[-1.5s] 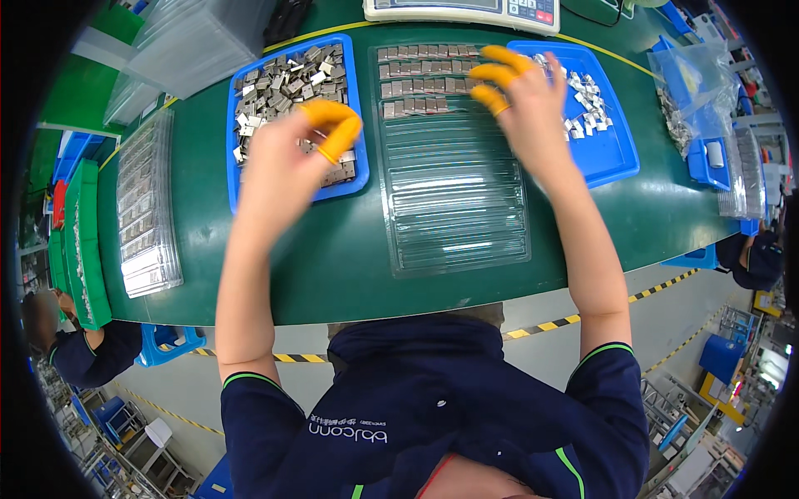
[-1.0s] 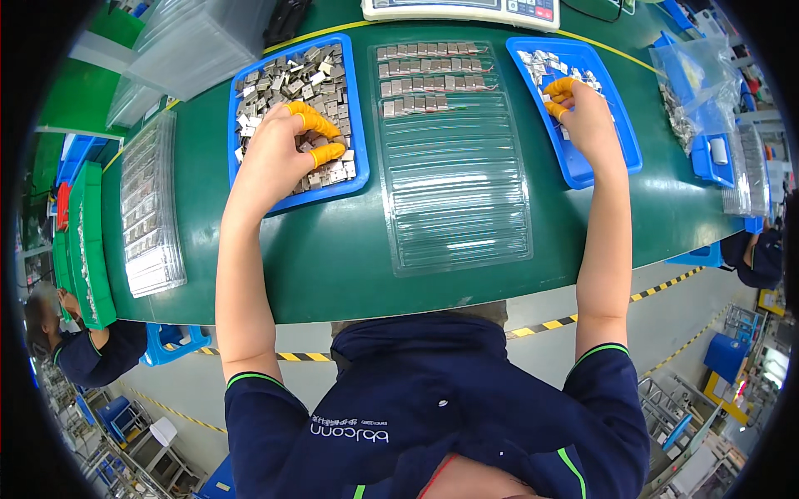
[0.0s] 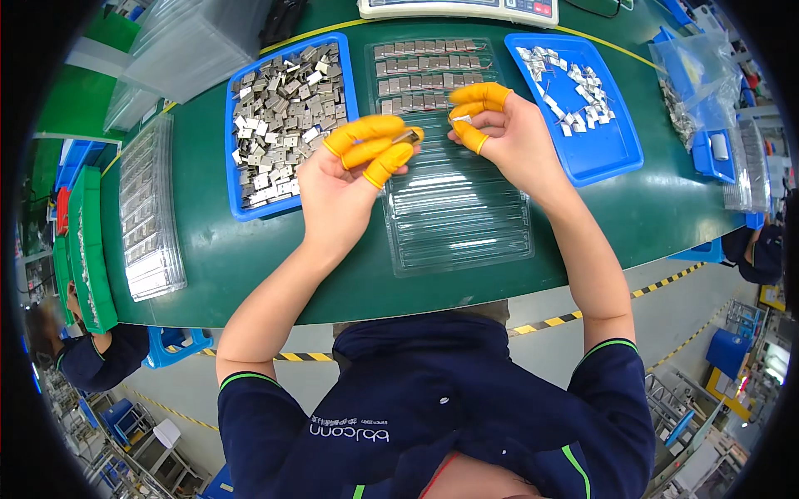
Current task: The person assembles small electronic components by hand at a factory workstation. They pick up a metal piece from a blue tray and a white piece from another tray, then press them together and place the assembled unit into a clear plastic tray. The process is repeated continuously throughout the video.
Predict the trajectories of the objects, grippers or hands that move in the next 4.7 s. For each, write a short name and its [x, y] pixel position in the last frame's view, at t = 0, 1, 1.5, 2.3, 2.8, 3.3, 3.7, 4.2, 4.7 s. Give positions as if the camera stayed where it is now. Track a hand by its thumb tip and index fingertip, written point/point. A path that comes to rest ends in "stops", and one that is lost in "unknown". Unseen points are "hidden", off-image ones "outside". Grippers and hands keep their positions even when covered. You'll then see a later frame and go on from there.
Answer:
metal connector shell: [409, 137] [411, 143] [427, 157] [454, 101] stops
white wired plastic insert: [461, 119] [425, 134] [440, 158] hidden hidden hidden hidden hidden hidden
left hand: [402, 153]/[396, 123] [408, 161]/[398, 138] [418, 177]/[413, 154] [369, 126]/[363, 111] [308, 98]/[304, 89] [309, 144]/[307, 125] [327, 109]/[321, 84] [377, 130]/[381, 105] [388, 139]/[388, 118]
right hand: [458, 128]/[456, 109] [442, 139]/[435, 122] [450, 163]/[441, 148] [472, 103]/[472, 90] [564, 68]/[563, 52] [555, 106]/[555, 90] [557, 97]/[555, 80] [441, 129]/[438, 105] [442, 134]/[437, 109]

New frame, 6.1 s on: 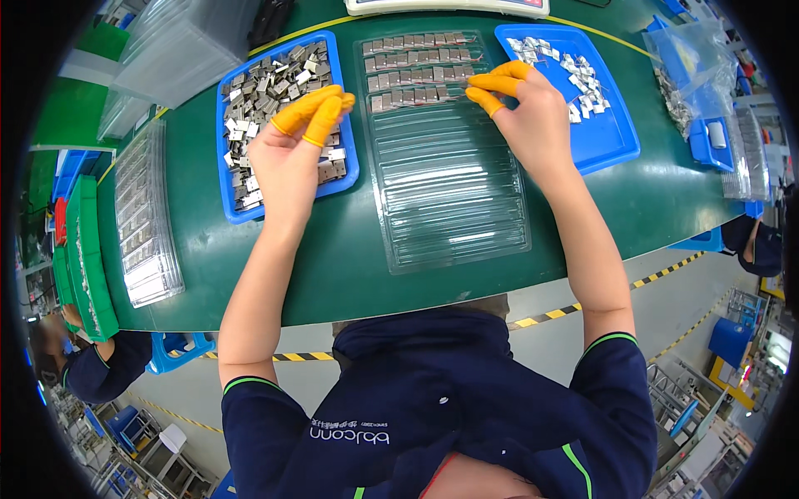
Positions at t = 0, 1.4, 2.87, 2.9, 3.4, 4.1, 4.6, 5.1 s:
metal connector shell: hidden hidden hidden hidden hidden [413, 129] [414, 143] [426, 176]
white wired plastic insert: hidden hidden hidden hidden hidden [425, 119] [423, 138] [435, 177]
left hand: [335, 108]/[335, 91] [384, 147]/[379, 105] [312, 133]/[302, 114] [312, 131]/[302, 113] [311, 132]/[299, 124] [403, 145]/[399, 126] [401, 160]/[397, 137] [408, 187]/[405, 162]
right hand: [478, 97]/[480, 84] [413, 132]/[415, 91] [545, 95]/[540, 80] [544, 96]/[540, 82] [539, 96]/[547, 85] [441, 121]/[437, 103] [436, 147]/[431, 127] [434, 181]/[417, 168]

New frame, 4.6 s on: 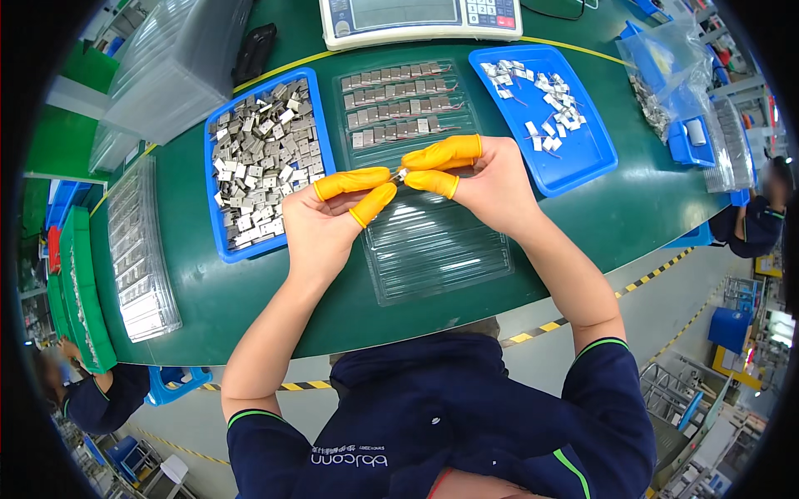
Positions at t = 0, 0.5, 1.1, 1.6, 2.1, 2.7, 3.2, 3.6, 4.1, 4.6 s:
metal connector shell: [395, 178] [407, 211] [446, 120] [442, 123] stops
white wired plastic insert: [403, 173] [416, 211] hidden hidden hidden hidden hidden hidden hidden hidden
left hand: [383, 196]/[378, 173] [391, 222]/[387, 199] [372, 189]/[373, 170] [371, 190]/[372, 172] [284, 160]/[280, 140] [288, 163]/[287, 141] [294, 166]/[291, 146] [288, 161]/[287, 141] [298, 182]/[297, 160] [330, 166]/[325, 143]
right hand: [415, 182]/[410, 162] [415, 217]/[398, 203] [465, 114]/[468, 101] [460, 124]/[457, 110] [504, 115]/[487, 97] [487, 135]/[462, 121] [495, 131]/[463, 117] [492, 122]/[480, 106] [551, 144]/[549, 124] [516, 102]/[525, 93]

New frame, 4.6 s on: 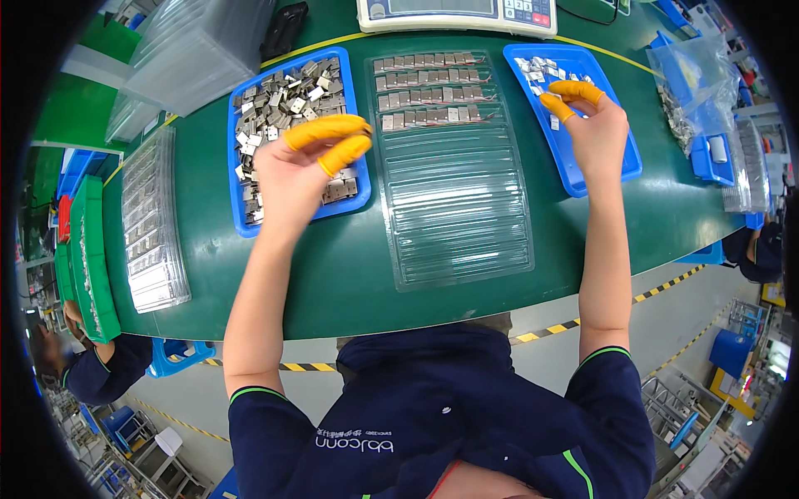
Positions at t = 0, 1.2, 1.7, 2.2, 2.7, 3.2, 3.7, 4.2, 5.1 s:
metal connector shell: [367, 132] [412, 152] [413, 163] [427, 193] [439, 148] [407, 164] [417, 176] [435, 185] [413, 161]
white wired plastic insert: hidden [425, 147] [430, 160] [441, 194] hidden hidden hidden hidden hidden
left hand: [358, 146]/[355, 123] [403, 167]/[401, 141] [405, 176]/[400, 154] [417, 200]/[414, 178] [411, 181]/[410, 162] [402, 177]/[410, 160] [418, 198]/[415, 175] [422, 207]/[419, 186] [405, 180]/[403, 165]
right hand: [547, 100]/[556, 91] [446, 154]/[439, 140] [452, 164]/[450, 151] [443, 200]/[429, 181] [452, 166]/[454, 144] [448, 168]/[450, 134] [449, 184]/[430, 176] [451, 209]/[436, 193] [440, 187]/[438, 162]

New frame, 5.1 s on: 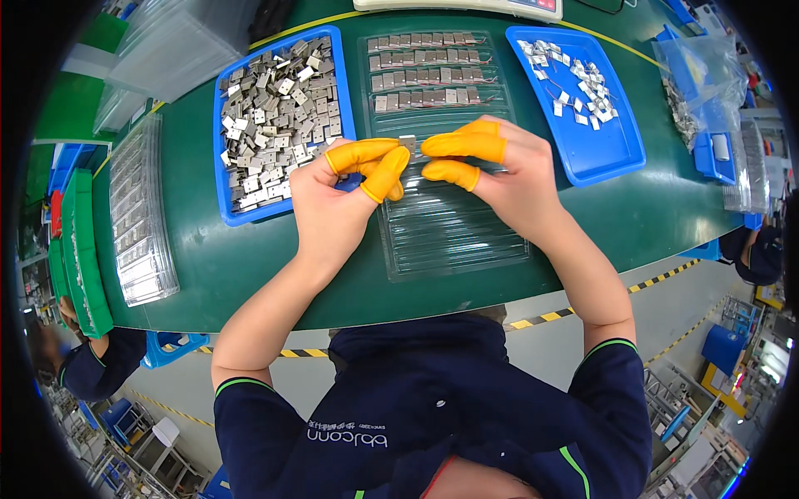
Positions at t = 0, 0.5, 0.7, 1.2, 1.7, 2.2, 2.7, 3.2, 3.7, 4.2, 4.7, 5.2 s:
metal connector shell: [408, 145] [494, 84] [490, 93] [487, 90] [483, 92] [487, 92] [485, 93] [486, 96] [474, 95] [489, 89] stops
left hand: [400, 165]/[397, 149] [417, 182]/[414, 160] [431, 200]/[431, 181] [416, 192]/[420, 173] [416, 196]/[419, 176] [475, 160]/[471, 94] [484, 166]/[470, 99] [482, 164]/[467, 102] [481, 165]/[467, 102] [481, 163]/[466, 103] [482, 292]/[507, 220] [478, 296]/[507, 235]
right hand: [436, 173]/[435, 146] [519, 101]/[519, 87] [521, 102]/[523, 95] [516, 100]/[519, 93] [509, 102]/[504, 83] [511, 102]/[503, 85] [513, 104]/[505, 91] [505, 108]/[501, 86] [498, 114]/[493, 96] [592, 85]/[589, 75] [572, 105]/[577, 82] [578, 107]/[587, 91]

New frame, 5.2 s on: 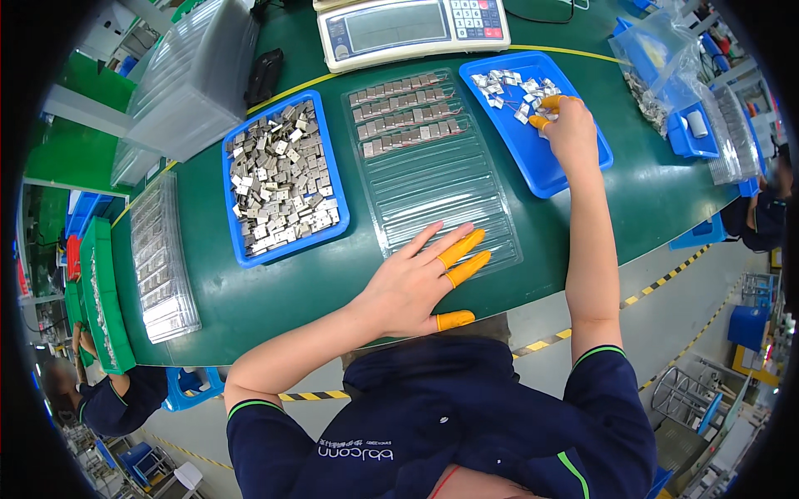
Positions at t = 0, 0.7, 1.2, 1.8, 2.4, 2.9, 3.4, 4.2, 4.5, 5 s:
metal connector shell: hidden hidden hidden [366, 168] [379, 192] [375, 206] [378, 199] [396, 192] [381, 168] [378, 167]
white wired plastic insert: hidden hidden hidden [382, 160] [391, 192] [381, 206] hidden hidden hidden hidden
left hand: [468, 313]/[486, 254] [296, 185]/[286, 175] [308, 184]/[298, 170] [355, 180]/[353, 161] [366, 197]/[368, 181] [367, 217]/[368, 199] [387, 221]/[377, 213] [370, 250]/[371, 240] [341, 257]/[338, 244] [310, 217]/[293, 202]
right hand: [543, 124]/[549, 107] [561, 118]/[562, 105] [547, 87]/[556, 81] [394, 168]/[391, 149] [397, 198]/[390, 180] [386, 213]/[378, 196] [397, 202]/[383, 173] [417, 203]/[410, 191] [404, 173]/[399, 163] [510, 125]/[510, 111]

